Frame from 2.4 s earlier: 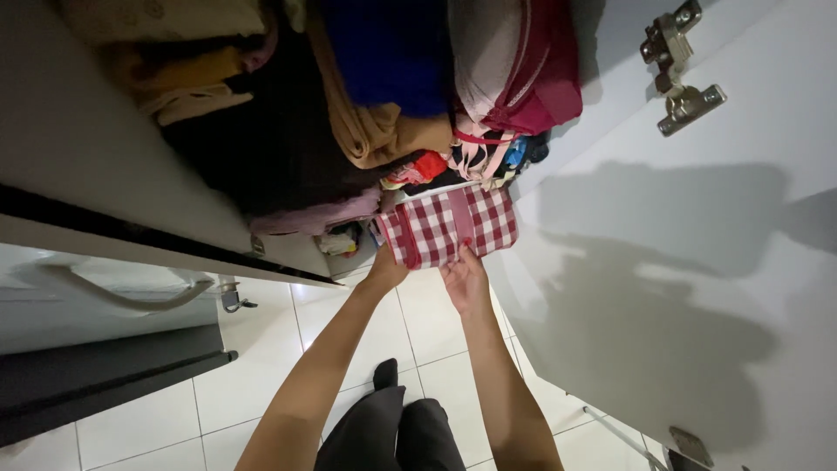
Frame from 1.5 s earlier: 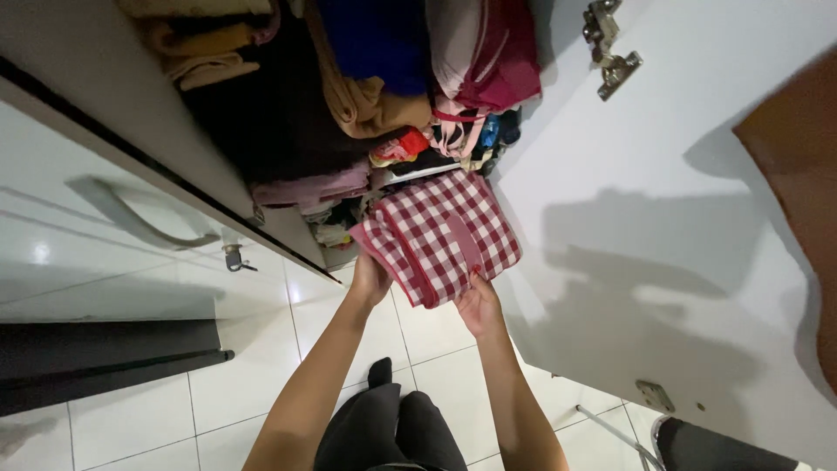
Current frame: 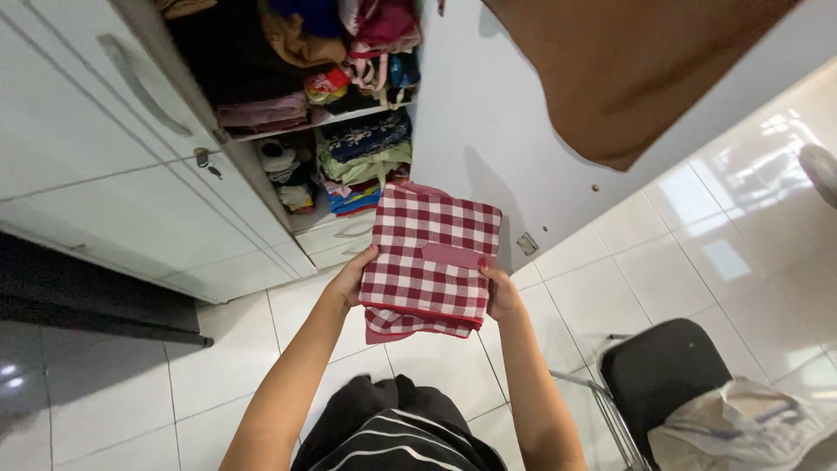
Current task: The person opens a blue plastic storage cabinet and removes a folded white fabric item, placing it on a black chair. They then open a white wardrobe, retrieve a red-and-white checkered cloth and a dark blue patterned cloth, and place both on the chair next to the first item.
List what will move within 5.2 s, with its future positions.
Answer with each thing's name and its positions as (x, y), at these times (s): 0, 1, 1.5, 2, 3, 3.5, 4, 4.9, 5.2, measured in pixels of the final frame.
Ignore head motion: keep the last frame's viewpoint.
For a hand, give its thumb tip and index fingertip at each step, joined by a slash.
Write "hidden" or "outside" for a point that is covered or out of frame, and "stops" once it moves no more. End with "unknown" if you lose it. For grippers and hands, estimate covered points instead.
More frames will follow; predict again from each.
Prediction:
red-and-white checkered cloth: (430, 259) (474, 340) (457, 378) (469, 441) (525, 465) (552, 435) (558, 421) (558, 396) (554, 392)
left hand: (376, 243)/(393, 247) (435, 308)/(448, 316) (428, 338)/(442, 347) (440, 395)/(449, 403) (498, 427)/(502, 430) (528, 404)/(527, 401) (537, 394)/(533, 393) (534, 376)/(534, 371) (529, 373)/(531, 362)
right hand: (483, 266)/(473, 252) (526, 367)/(508, 346) (508, 423)/(495, 402) outside/(513, 460) outside outside/(571, 467) (569, 460)/(570, 451) (560, 424)/(568, 422) (552, 418)/(565, 418)

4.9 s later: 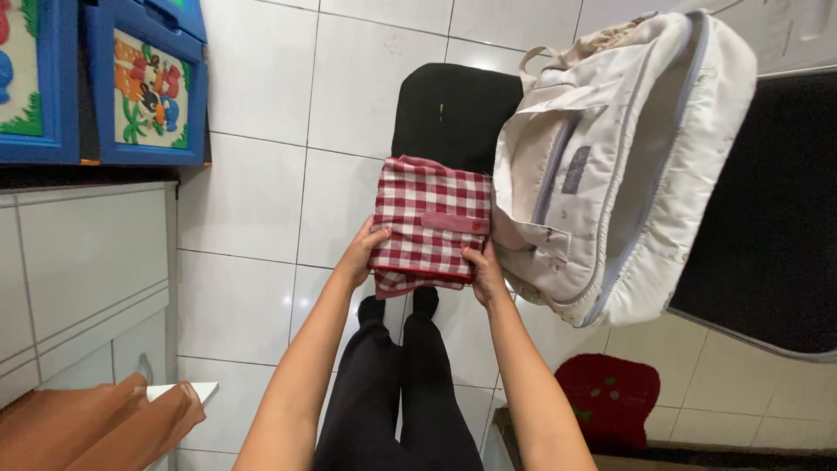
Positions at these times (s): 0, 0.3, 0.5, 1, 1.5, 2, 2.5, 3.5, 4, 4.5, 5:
red-and-white checkered cloth: (433, 224) (431, 211) (428, 212) (432, 210) (438, 259) stops
left hand: (388, 230)/(390, 213) (389, 221)/(384, 196) (388, 220)/(378, 196) (392, 226)/(379, 201) (390, 255)/(383, 230) (384, 318)/(376, 288) (349, 412)/(337, 365) outside outside outside outside
right hand: (464, 247)/(475, 222) (457, 234)/(473, 210) (455, 234)/(472, 211) (460, 239)/(480, 222) (458, 271)/(475, 251) (454, 326)/(469, 294) (416, 401)/(422, 354) outside outside outside outside

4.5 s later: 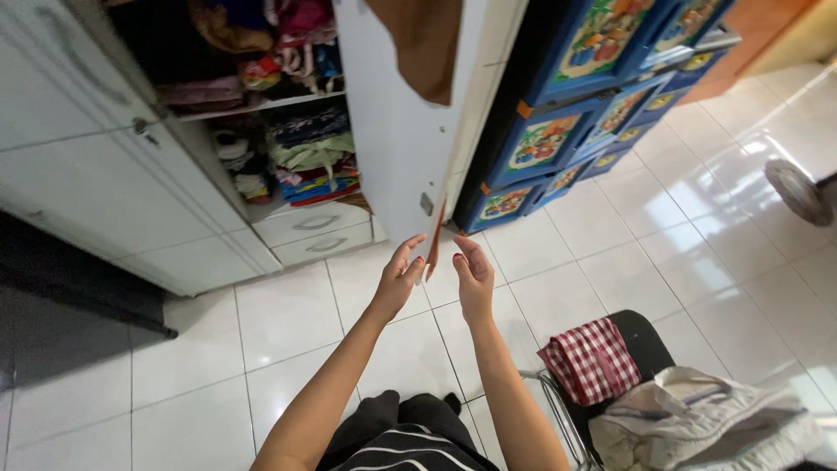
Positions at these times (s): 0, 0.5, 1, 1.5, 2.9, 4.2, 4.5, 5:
dark blue patterned cloth: (309, 127) (309, 127) (309, 127) (309, 127) (309, 127) (309, 127) (243, 43) (249, 40)
left hand: (422, 260)/(424, 236) (322, 233)/(324, 212) (217, 230)/(216, 210) (149, 211)/(145, 192) (215, 85)/(214, 77) (224, 37)/(223, 33) stops
right hand: (456, 255)/(456, 238) (364, 227)/(361, 213) (269, 216)/(266, 202) (210, 192)/(208, 177) (274, 78)/(277, 74) (277, 50)/(276, 54) (263, 42)/(263, 45) (259, 42)/(261, 42)

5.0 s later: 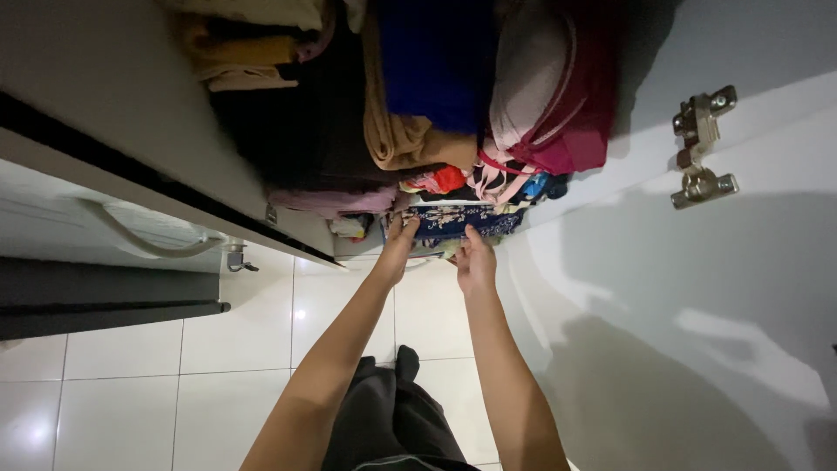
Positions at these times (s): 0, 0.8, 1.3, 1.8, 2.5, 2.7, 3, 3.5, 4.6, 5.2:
dark blue patterned cloth: (451, 222) (451, 237) (439, 251) (437, 264) (431, 296) (436, 302) (438, 313) (459, 341) (514, 451) outside
left hand: (416, 218)/(408, 209) (419, 237)/(412, 218) (406, 225)/(424, 230) (416, 249)/(395, 246) (405, 286)/(411, 277) (407, 298)/(414, 288) (404, 305)/(418, 300) (408, 316)/(430, 315) (448, 385)/(475, 386) (448, 444)/(474, 440)
right hand: (468, 226)/(467, 221) (471, 231)/(472, 223) (458, 258)/(460, 247) (462, 275)/(464, 260) (530, 288)/(481, 278) (522, 289)/(484, 288) (512, 302)/(497, 294) (527, 335)/(514, 318) outside/(571, 435) outside

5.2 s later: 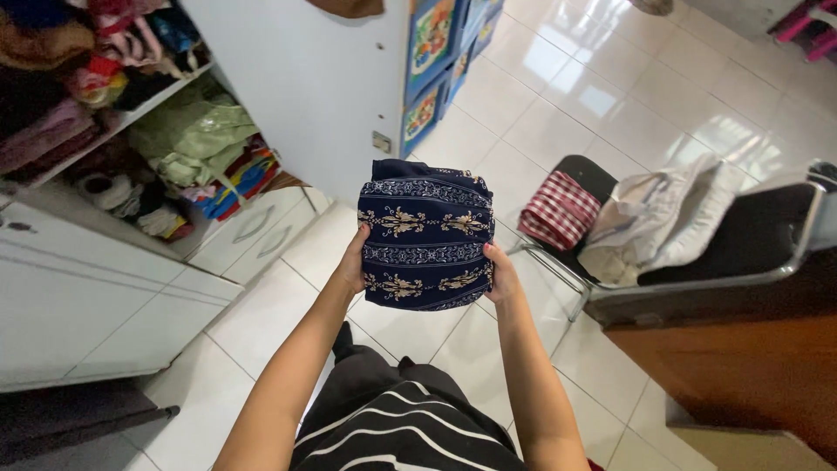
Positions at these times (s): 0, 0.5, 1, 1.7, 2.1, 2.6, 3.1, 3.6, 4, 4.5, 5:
dark blue patterned cloth: (426, 237) (474, 268) (511, 306) (539, 311) (560, 298) (566, 275) (568, 257) (572, 254) (576, 256) (571, 266) (572, 263)
left hand: (364, 221)/(387, 223) (420, 242)/(441, 248) (478, 275)/(488, 283) (522, 274)/(526, 287) (545, 265)/(546, 277) (555, 246)/(555, 259) (558, 228)/(557, 243) (561, 230)/(560, 243) (563, 235)/(564, 246) (556, 248)/(551, 249) (556, 245)/(546, 241)
right hand: (485, 242)/(471, 225) (533, 287)/(517, 266) (564, 338)/(545, 321) (585, 345)/(566, 333) (602, 326)/(589, 318) (602, 297)/(591, 292) (601, 275)/(594, 270) (601, 272)/(597, 268) (602, 271)/(604, 270) (595, 284)/(601, 284) (595, 283)/(601, 284)

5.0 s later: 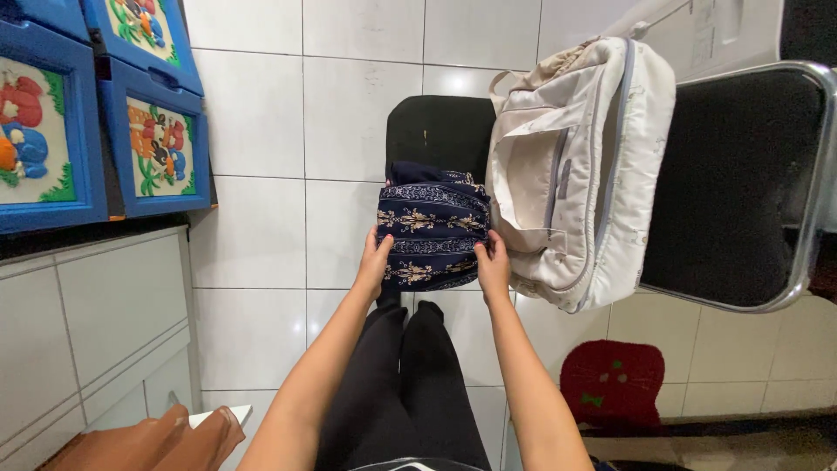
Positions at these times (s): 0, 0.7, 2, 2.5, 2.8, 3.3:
dark blue patterned cloth: (433, 229) (397, 249) stops
left hand: (391, 236)/(379, 224) (390, 259)/(382, 245) (284, 455)/(285, 407) outside outside outside
right hand: (477, 241)/(488, 228) (471, 271)/(480, 252) (356, 442)/(351, 405) outside outside outside

